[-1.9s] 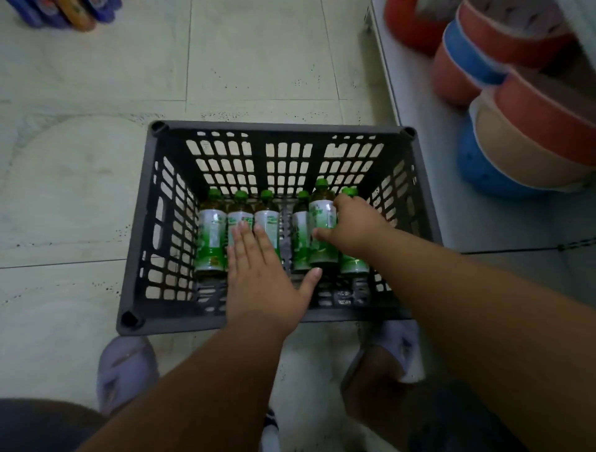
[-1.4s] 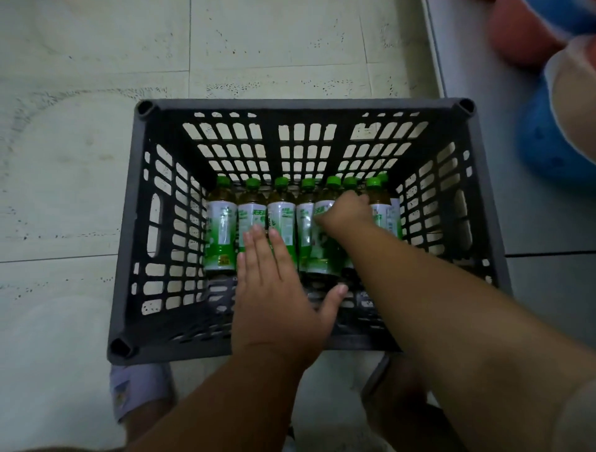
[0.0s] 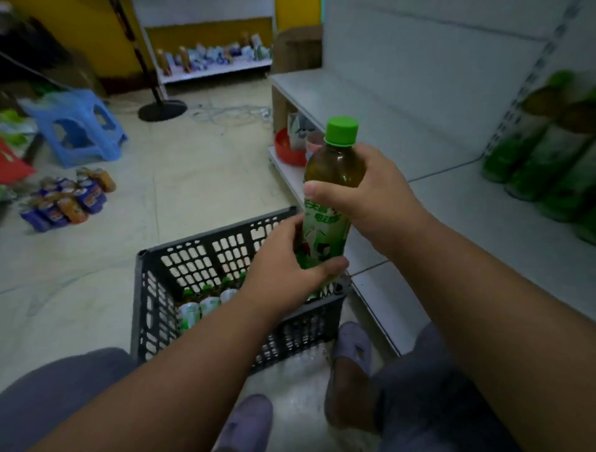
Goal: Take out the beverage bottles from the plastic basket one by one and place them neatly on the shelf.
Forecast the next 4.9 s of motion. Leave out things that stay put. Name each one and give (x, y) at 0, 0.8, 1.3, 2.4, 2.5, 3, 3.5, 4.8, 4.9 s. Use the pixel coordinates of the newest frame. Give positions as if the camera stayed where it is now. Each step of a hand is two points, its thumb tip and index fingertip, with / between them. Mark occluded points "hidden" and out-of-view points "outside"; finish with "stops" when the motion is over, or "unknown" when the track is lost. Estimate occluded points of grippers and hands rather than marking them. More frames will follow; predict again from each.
green tea bottle with green cap: (329, 200) (502, 166) (502, 158) (503, 147) stops
green tea bottle with green cap: (297, 290) (297, 290) (297, 290) (297, 290) (297, 290) (297, 290) (297, 290) (282, 280) (278, 267)
left hand: (342, 263)/(316, 223) (499, 211)/(474, 170) (485, 212)/(454, 171) (390, 221)/(373, 171) (345, 231)/(327, 176) (216, 292)/(192, 258) (258, 287)/(220, 275) stops
right hand: (302, 188)/(319, 157) (488, 133)/(530, 116) (475, 163)/(504, 157) (394, 197)/(414, 165) (348, 204)/(364, 169) (223, 282)/(228, 248) (271, 290)/(281, 270) (262, 279)/(273, 265) (257, 265)/(270, 252)

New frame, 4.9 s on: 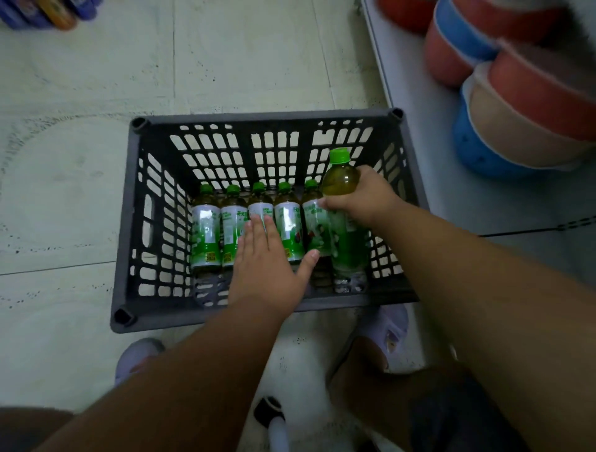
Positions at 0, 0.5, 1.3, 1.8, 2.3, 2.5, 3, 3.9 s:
green tea bottle with green cap: (345, 211) (488, 229) outside outside outside outside outside outside
left hand: (313, 246)/(263, 210) (523, 408)/(442, 221) outside outside outside outside outside (169, 316)/(132, 236)
right hand: (318, 205)/(339, 183) (591, 331)/outside unknown

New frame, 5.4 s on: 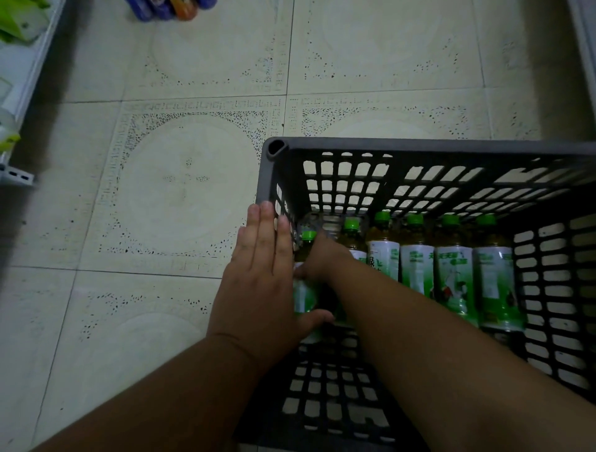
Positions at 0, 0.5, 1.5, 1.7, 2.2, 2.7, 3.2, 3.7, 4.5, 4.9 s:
green tea bottle with green cap: (305, 284) (322, 284) hidden hidden hidden hidden hidden hidden hidden hidden
right hand: (294, 275)/(315, 251) (310, 276)/(323, 247) unknown

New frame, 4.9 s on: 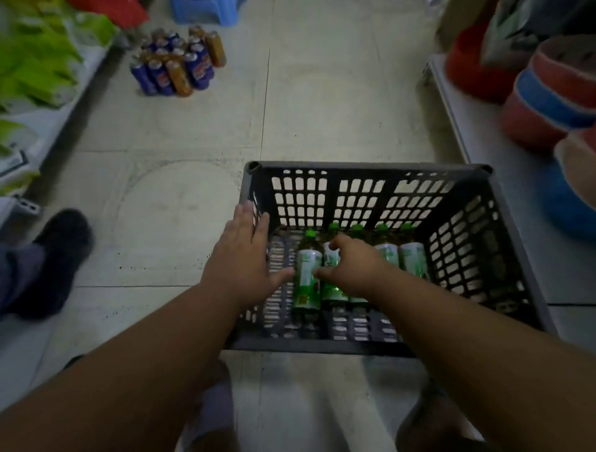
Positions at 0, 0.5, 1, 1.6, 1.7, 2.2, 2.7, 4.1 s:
green tea bottle with green cap: (308, 275) (305, 266) (287, 260) (324, 197) (342, 180) hidden hidden hidden
left hand: (297, 265)/(263, 205) (293, 259)/(249, 202) (293, 264)/(253, 209) (323, 260)/(274, 188) (346, 247)/(293, 169) unknown
right hand: (311, 271)/(330, 243) (290, 260)/(312, 255) (275, 262)/(291, 238) (300, 188)/(311, 171) (310, 169)/(327, 136) unknown

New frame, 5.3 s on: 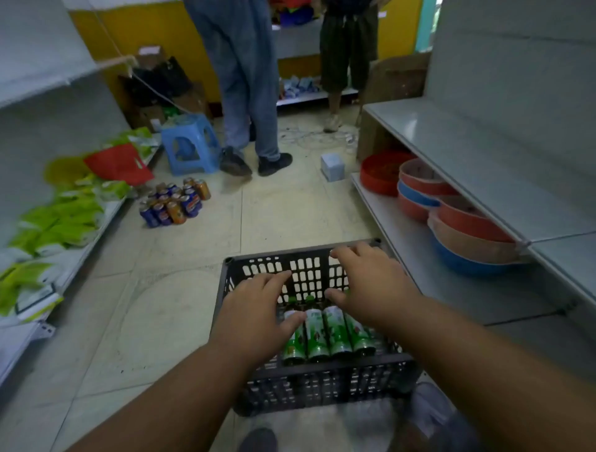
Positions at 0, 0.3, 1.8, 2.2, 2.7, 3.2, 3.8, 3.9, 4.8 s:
green tea bottle with green cap: (293, 334) (293, 334) (266, 298) (271, 251) (563, 218) outside outside outside outside
left hand: (309, 308)/(290, 261) (266, 322)/(246, 289) (256, 320)/(225, 288) (280, 292)/(251, 254) (525, 296)/(477, 219) outside outside outside (508, 264)/(497, 208)
right hand: (322, 289)/(330, 250) (287, 313)/(295, 292) (261, 296)/(262, 290) (257, 238)/(267, 228) (526, 205)/(536, 161) outside outside outside (521, 249)/(543, 209)

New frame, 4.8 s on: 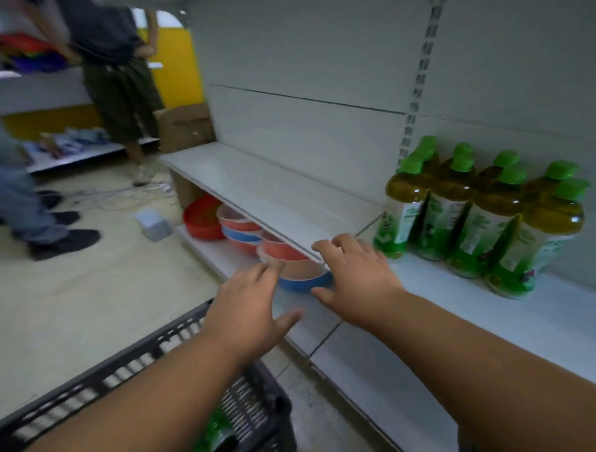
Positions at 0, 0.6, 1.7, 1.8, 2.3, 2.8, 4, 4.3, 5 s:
green tea bottle with green cap: outside outside outside outside outside (84, 448) (424, 249) (439, 235) (435, 223)
left hand: (306, 305)/(284, 252) outside outside outside outside outside (442, 311)/(394, 255) (438, 297)/(380, 253) (439, 293)/(378, 251)
right hand: (311, 287)/(314, 244) outside/(94, 397) outside/(149, 431) outside/(151, 419) outside outside/(69, 420) (410, 246)/(427, 209) (419, 227)/(445, 200) (419, 251)/(446, 238)

